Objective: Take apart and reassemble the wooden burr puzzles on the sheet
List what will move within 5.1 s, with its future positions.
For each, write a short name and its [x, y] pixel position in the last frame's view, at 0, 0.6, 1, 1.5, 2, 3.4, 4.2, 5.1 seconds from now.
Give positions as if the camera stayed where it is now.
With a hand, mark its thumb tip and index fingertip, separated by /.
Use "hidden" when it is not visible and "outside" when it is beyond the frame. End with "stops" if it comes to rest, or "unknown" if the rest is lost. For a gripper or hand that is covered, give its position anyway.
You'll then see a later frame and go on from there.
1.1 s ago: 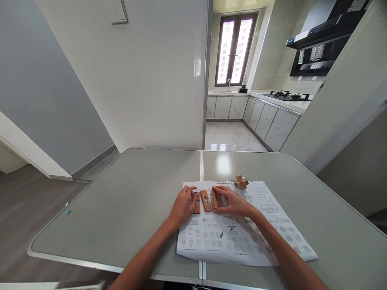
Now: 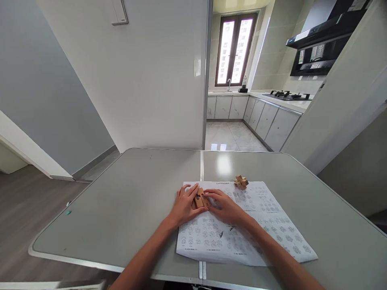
dark wooden notched plank: [195, 201] hidden hidden hidden [193, 199] [188, 195] [180, 194] [180, 194]
dark wooden slotted plank: [200, 199] [198, 199] [196, 199] [197, 199] [196, 198] [191, 192] [186, 189] [186, 189]
dark wooden notched plank: [206, 199] hidden hidden hidden [200, 196] [194, 189] [191, 186] [191, 186]
light wooden burr piece: [239, 183] [239, 183] [239, 183] [239, 183] [239, 183] [240, 180] [202, 195] [201, 195]
light wooden burr piece: [241, 182] [241, 182] [241, 182] [241, 182] [241, 182] [242, 179] [203, 195] [202, 195]
light wooden burr piece: [243, 183] [243, 183] [243, 183] [243, 183] [243, 183] [244, 181] [205, 196] [205, 196]
left hand: [207, 210]/[202, 187] [206, 210]/[202, 189] [206, 210]/[202, 187] [206, 211]/[202, 186] [207, 212]/[199, 185] [199, 194]/[194, 184] [208, 206]/[205, 186] [206, 204]/[205, 188]
right hand: [208, 207]/[203, 196] [207, 205]/[200, 197] [207, 207]/[199, 198] [208, 205]/[198, 195] [207, 204]/[201, 199] [237, 178]/[242, 177] [211, 195]/[209, 200] [213, 191]/[211, 199]

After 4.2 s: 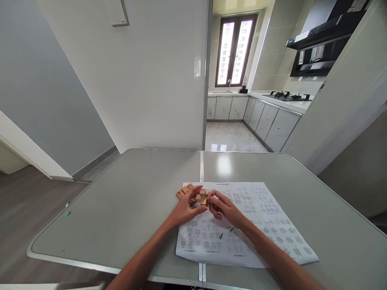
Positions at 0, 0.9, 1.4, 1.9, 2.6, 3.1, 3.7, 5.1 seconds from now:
light wooden burr piece: [202, 197] [201, 196] [202, 198] [203, 197] [205, 201] [203, 198] [202, 197] [192, 189]
light wooden burr piece: [203, 196] [202, 196] [204, 197] [205, 197] [206, 200] [204, 198] [203, 196] [194, 183]
left hand: [207, 207]/[204, 187] [206, 206]/[205, 189] [203, 210]/[208, 190] [206, 211]/[205, 190] [206, 215]/[209, 194] [206, 212]/[207, 192] [207, 209]/[203, 188] [194, 193]/[193, 179]
right hand: [211, 197]/[209, 201] [212, 193]/[211, 200] [207, 206]/[205, 212] [207, 204]/[207, 210] [211, 205]/[210, 213] [207, 204]/[207, 213] [208, 199]/[206, 203] [206, 204]/[204, 188]

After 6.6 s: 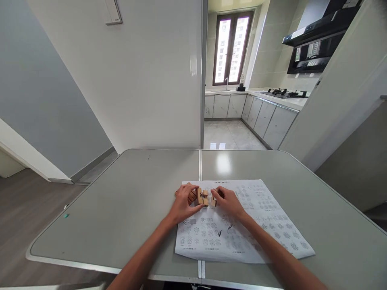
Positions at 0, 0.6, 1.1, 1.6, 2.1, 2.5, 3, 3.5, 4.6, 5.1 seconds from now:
dark wooden notched plank: hidden hidden hidden hidden hidden hidden [183, 204] [188, 201] hidden [193, 230]
dark wooden slotted plank: [190, 198] hidden hidden [190, 199] [189, 199] [191, 199] [188, 200] [191, 199] [205, 224] [210, 221]
dark wooden notched plank: [194, 194] [195, 195] [195, 196] [195, 196] [193, 196] [194, 197] [194, 196] [195, 197] [209, 220] [225, 219]
light wooden burr piece: [213, 199] [210, 199] [210, 198] [211, 197] [211, 196] [207, 191] stops
left hand: [203, 206]/[201, 188] [204, 208]/[202, 188] [204, 206]/[199, 192] [201, 205]/[197, 191] [197, 201]/[195, 192] [199, 205]/[196, 186] [185, 184]/[188, 183] [201, 207]/[194, 187] [214, 234]/[211, 206] [205, 241]/[198, 213]
right hand: [212, 189]/[216, 198] [210, 193]/[210, 191] [204, 203]/[204, 188] [205, 199]/[204, 189] [206, 198]/[203, 189] [208, 198]/[203, 187] [208, 197]/[205, 188] [211, 195]/[208, 186] [214, 222]/[210, 215] [226, 222]/[226, 222]

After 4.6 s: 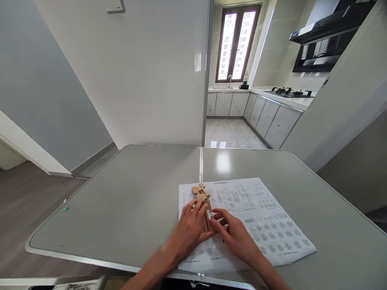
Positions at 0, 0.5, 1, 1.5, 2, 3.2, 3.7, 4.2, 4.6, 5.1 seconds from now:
dark wooden notched plank: hidden [192, 227] [194, 218] [193, 217] [191, 215] [200, 220] [203, 216] [206, 208] [206, 208] [201, 208]
dark wooden slotted plank: [204, 221] [209, 218] [209, 218] [209, 218] [208, 215] [207, 210] [207, 209] [201, 211] [200, 213] [197, 215]
dark wooden notched plank: [209, 217] [226, 217] [228, 228] [225, 216] [222, 211] stops
left hand: [214, 232]/[211, 203] [204, 238]/[198, 210] [192, 226]/[192, 211] [191, 223]/[188, 225] [184, 218]/[187, 227] [196, 223]/[198, 232] [198, 218]/[199, 227] [203, 213]/[203, 223] [201, 216]/[202, 227] [197, 216]/[197, 226]
right hand: [213, 219]/[210, 213] [226, 219]/[226, 219] [229, 235]/[228, 236] [226, 221]/[226, 222] [207, 223]/[212, 224] [212, 219]/[213, 227] [213, 219]/[213, 226] [211, 219]/[212, 229] [210, 221]/[210, 229] [217, 224]/[213, 216]

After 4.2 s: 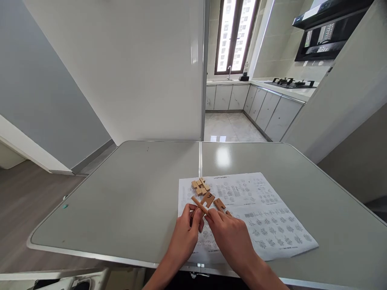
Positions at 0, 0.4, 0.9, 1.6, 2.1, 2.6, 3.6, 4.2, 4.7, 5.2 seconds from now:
dark wooden notched plank: [205, 203] [205, 203] [200, 202] [194, 204] [190, 206] [194, 208] [192, 210] [191, 209] [194, 211] [194, 213]
dark wooden slotted plank: [200, 205] [199, 208] [196, 210] [194, 211] [191, 212] [193, 215] [191, 215] [192, 217] [196, 220] [199, 221]
dark wooden notched plank: [221, 207] [221, 207] [221, 207] [219, 210] [213, 216] [208, 211] [205, 212] [200, 219] [199, 221] [197, 225]
left hand: [202, 208]/[202, 217] [200, 210]/[202, 221] [196, 211]/[197, 221] [196, 214]/[201, 219] [193, 218]/[199, 218] [194, 218]/[198, 223] [196, 218]/[199, 225] [195, 222]/[198, 228] [202, 229]/[206, 226] [205, 233]/[207, 234]
right hand: [210, 214]/[211, 223] [210, 215]/[210, 223] [216, 218]/[212, 210] [220, 210]/[223, 217] [214, 209]/[215, 223] [213, 212]/[204, 205] [209, 210]/[204, 212] [202, 223]/[202, 203] [194, 235]/[201, 205] [193, 238]/[198, 207]

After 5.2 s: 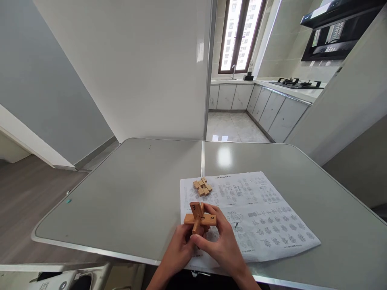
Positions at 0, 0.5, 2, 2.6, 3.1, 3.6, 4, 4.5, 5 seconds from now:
dark wooden notched plank: [196, 210] [201, 209] [260, 178] stops
dark wooden slotted plank: [200, 219] [202, 216] [268, 179] [261, 180] stops
dark wooden notched plank: [198, 222] [201, 222] [261, 180] stops
light wooden burr piece: [198, 188] [198, 188] [198, 185] [197, 185] [189, 178] [189, 179] [195, 177] [196, 176] [203, 176]
light wooden burr piece: [207, 185] [207, 185] [207, 185] [207, 185] [218, 178] [223, 176] [220, 172] [217, 173] [210, 179]
left hand: [206, 231]/[209, 232] [205, 227]/[208, 234] [207, 199]/[201, 172] [205, 193]/[200, 177] [190, 172]/[193, 175] [187, 168]/[194, 182] [197, 178]/[201, 178] [196, 174]/[204, 178] [204, 181]/[208, 185]
right hand: [194, 235]/[200, 204] [198, 229]/[203, 202] [259, 179]/[267, 174] [214, 192]/[212, 170] [218, 182]/[216, 176] [224, 172]/[224, 184] [225, 171]/[221, 179] [219, 178]/[214, 181] [214, 180]/[205, 180]

